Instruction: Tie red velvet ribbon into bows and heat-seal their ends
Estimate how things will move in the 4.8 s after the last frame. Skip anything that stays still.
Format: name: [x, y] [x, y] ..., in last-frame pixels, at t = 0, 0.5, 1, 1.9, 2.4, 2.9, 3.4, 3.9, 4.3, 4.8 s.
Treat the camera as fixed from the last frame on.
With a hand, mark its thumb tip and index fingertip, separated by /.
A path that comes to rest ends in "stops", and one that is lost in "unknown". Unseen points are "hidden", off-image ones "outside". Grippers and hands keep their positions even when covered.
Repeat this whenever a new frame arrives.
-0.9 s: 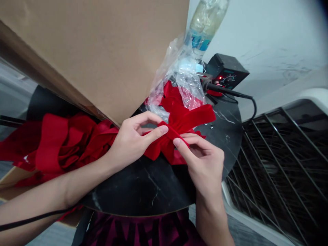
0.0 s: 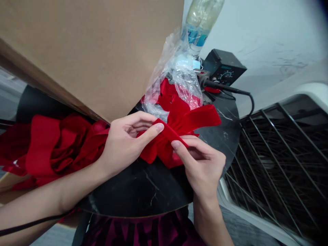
red velvet bow: [173, 132] [174, 132] [174, 131] [174, 131] [168, 151] [167, 134] [168, 131] [169, 133] [169, 134] [172, 144]
left hand: [166, 128]/[161, 124] [164, 125]/[160, 124] [167, 130]/[161, 130] [168, 138]/[161, 130] [167, 143]/[168, 151] [165, 141]/[160, 134] [166, 130]/[161, 133] [166, 131]/[158, 127] [168, 133]/[154, 128] [173, 144]/[157, 133]
right hand: [173, 142]/[174, 143] [177, 138]/[178, 147] [174, 142]/[180, 154] [176, 143]/[179, 144] unknown

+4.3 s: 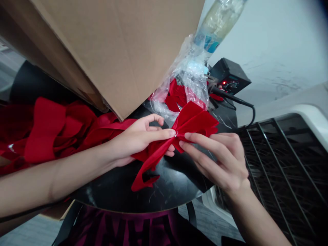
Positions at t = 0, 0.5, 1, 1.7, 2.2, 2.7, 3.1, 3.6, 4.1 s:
red velvet bow: [178, 134] [181, 145] [177, 145] [174, 146] [175, 147] [177, 142] [176, 134] [173, 121] [172, 123]
left hand: [178, 133]/[163, 126] [183, 145]/[166, 132] [182, 154]/[168, 134] [176, 153]/[171, 136] [178, 156]/[178, 136] [176, 148]/[178, 131] [175, 137]/[176, 129] [173, 126]/[169, 121] [172, 123]/[168, 117]
right hand: [189, 150]/[182, 146] [194, 172]/[180, 166] [188, 165]/[179, 159] [180, 152]/[177, 149] [182, 150]/[178, 147] [185, 147]/[181, 145] [184, 150]/[181, 147] [165, 146]/[174, 141] [168, 140]/[163, 144]

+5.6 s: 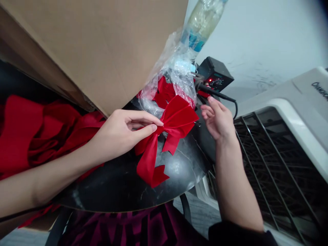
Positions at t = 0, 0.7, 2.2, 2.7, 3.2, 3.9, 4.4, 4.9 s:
red velvet bow: [164, 128] [155, 133] [153, 136] [153, 136] [152, 136] [153, 136] [156, 136] [160, 130]
black soldering iron: [212, 92] hidden [187, 137] [187, 140] [187, 142] [182, 140] [221, 107] [243, 90]
left hand: [159, 128]/[164, 126] [152, 134]/[159, 129] [152, 136]/[160, 131] [151, 136]/[159, 132] [150, 136]/[159, 132] [150, 135]/[158, 132] [154, 135]/[159, 132] [159, 131]/[160, 124]

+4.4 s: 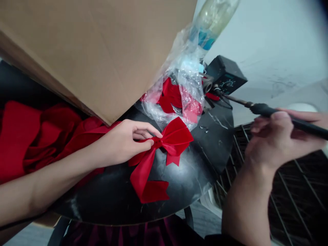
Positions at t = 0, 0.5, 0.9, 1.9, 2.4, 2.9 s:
red velvet bow: [159, 143] [164, 138] [172, 157] hidden hidden hidden
black soldering iron: [237, 115] [262, 94] [228, 91] [174, 122] [174, 122] hidden
red velvet bow: hidden hidden hidden [52, 153] outside [240, 185]
left hand: [157, 143]/[163, 139] [163, 140]/[164, 131] [173, 161]/[172, 146] outside outside [11, 209]/[10, 178]

